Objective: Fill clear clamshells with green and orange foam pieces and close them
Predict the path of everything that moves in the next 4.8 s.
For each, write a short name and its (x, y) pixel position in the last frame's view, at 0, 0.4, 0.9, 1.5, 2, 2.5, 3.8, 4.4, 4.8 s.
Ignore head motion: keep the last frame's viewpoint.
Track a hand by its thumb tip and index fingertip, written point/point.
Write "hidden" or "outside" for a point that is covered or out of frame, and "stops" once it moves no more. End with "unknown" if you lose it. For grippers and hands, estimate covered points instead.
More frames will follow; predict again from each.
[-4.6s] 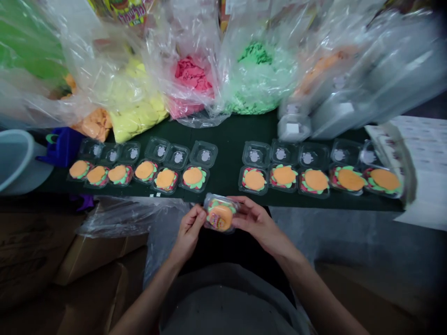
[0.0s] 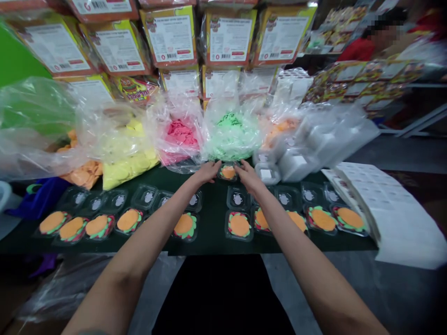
clear clamshell with foam burger: (228, 172) (224, 174) (217, 273) (228, 300) (231, 308) (230, 309) (225, 313) (234, 299) (234, 300)
left hand: (222, 162)/(222, 169) (225, 165)/(217, 169) (218, 286)/(211, 259) (215, 278)/(214, 285) (221, 282)/(217, 291) (227, 281)/(220, 287) (232, 285)/(229, 287) (221, 284)/(212, 304) (223, 282)/(215, 298)

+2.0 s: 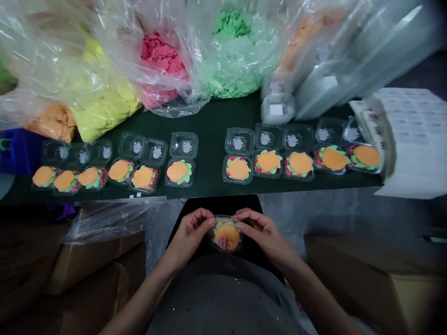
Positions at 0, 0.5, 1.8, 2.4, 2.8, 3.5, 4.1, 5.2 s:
clear clamshell with foam burger: (226, 235) (226, 236) (221, 238) (229, 229) (229, 229) (231, 214) (226, 202) (222, 111)
left hand: (217, 218)/(214, 224) (223, 217)/(217, 221) (229, 219)/(226, 220) (217, 219)/(209, 233) (219, 218)/(212, 229) (220, 215)/(214, 230) (211, 211)/(214, 225) (178, 134)/(185, 134)
right hand: (237, 226)/(235, 221) (234, 224)/(239, 227) (221, 242)/(218, 229) (227, 228)/(224, 220) (227, 232)/(227, 223) (231, 210)/(228, 207) (226, 200)/(223, 197) (216, 110)/(227, 102)

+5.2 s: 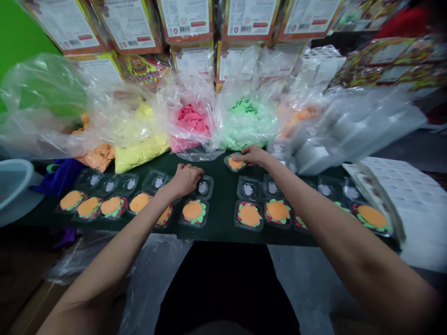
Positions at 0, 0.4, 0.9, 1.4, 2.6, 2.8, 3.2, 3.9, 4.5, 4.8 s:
clear clamshell with foam burger: (193, 212) (193, 212) (211, 240) (214, 245) (220, 251) (221, 250) (223, 253) (222, 254) (225, 255) (225, 257)
left hand: (198, 176)/(203, 177) (200, 176)/(203, 179) (207, 202)/(215, 200) (202, 263)/(215, 253) (203, 257)/(206, 272) (205, 255)/(209, 268) (207, 257)/(206, 254) (205, 257)/(206, 251) (209, 258)/(213, 274) (208, 255)/(208, 276)
right hand: (231, 161)/(240, 155) (231, 204)/(226, 205) (229, 236)/(213, 245) (234, 232)/(212, 240) (222, 256)/(218, 251) (222, 255)/(219, 246) (229, 252)/(222, 239) (226, 254)/(222, 241) (226, 257)/(225, 248) (229, 261)/(228, 249)

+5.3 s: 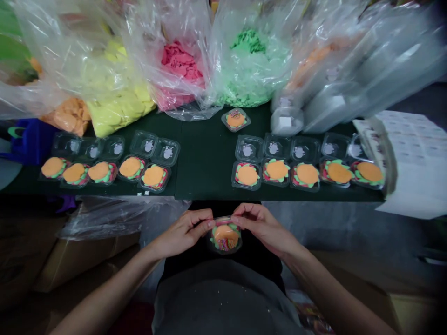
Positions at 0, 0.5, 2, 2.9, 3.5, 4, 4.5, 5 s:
clear clamshell with foam burger: (226, 235) (226, 229) (228, 228) (229, 223) (226, 221) (225, 223) (222, 221) (221, 226)
left hand: (217, 222)/(206, 234) (220, 212)/(211, 222) (217, 220)/(216, 219) (217, 217)/(214, 227) (212, 210)/(214, 208) (214, 215)/(219, 213) (213, 211)/(214, 213) (219, 212)/(214, 208)
right hand: (231, 218)/(234, 220) (234, 214)/(237, 218) (226, 223)/(223, 222) (229, 218)/(224, 218) (225, 216)/(221, 213) (223, 221)/(220, 214) (221, 217)/(217, 212) (215, 228)/(217, 219)

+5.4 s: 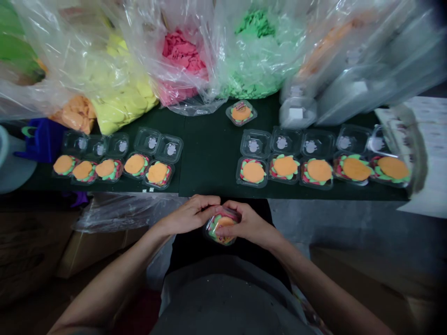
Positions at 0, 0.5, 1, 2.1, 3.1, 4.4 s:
clear clamshell with foam burger: (222, 226) (219, 229) (224, 229) (234, 214) (229, 223) (226, 227)
left hand: (223, 207)/(212, 219) (215, 208)/(204, 219) (227, 211)/(216, 221) (216, 211)/(219, 219) (217, 224)/(212, 222) (216, 218)/(212, 228)
right hand: (218, 230)/(220, 217) (230, 217)/(234, 219) (226, 227)/(222, 216) (238, 204)/(230, 206) (234, 213)/(230, 215) (226, 219)/(221, 217)

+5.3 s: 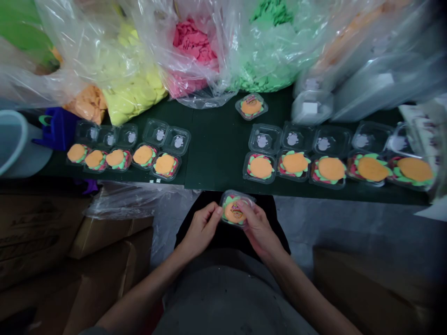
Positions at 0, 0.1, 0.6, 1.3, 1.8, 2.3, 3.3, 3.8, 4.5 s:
clear clamshell with foam burger: (237, 209) (235, 208) (237, 207) (239, 209) (226, 226) (212, 195) (213, 180) (222, 113) (223, 103)
left hand: (222, 208)/(216, 223) (221, 211)/(216, 226) (223, 210)/(218, 225) (224, 213)/(219, 229) (229, 213)/(231, 214) (199, 183)/(198, 185) (197, 175)/(195, 177) (210, 115)/(206, 117) (213, 101)/(224, 90)
right hand: (236, 200)/(233, 201) (236, 199)/(233, 200) (239, 200)/(233, 200) (241, 201)/(233, 195) (218, 233)/(216, 198) (228, 214)/(224, 185) (231, 181)/(229, 188) (220, 134)/(226, 128) (219, 128)/(228, 122)

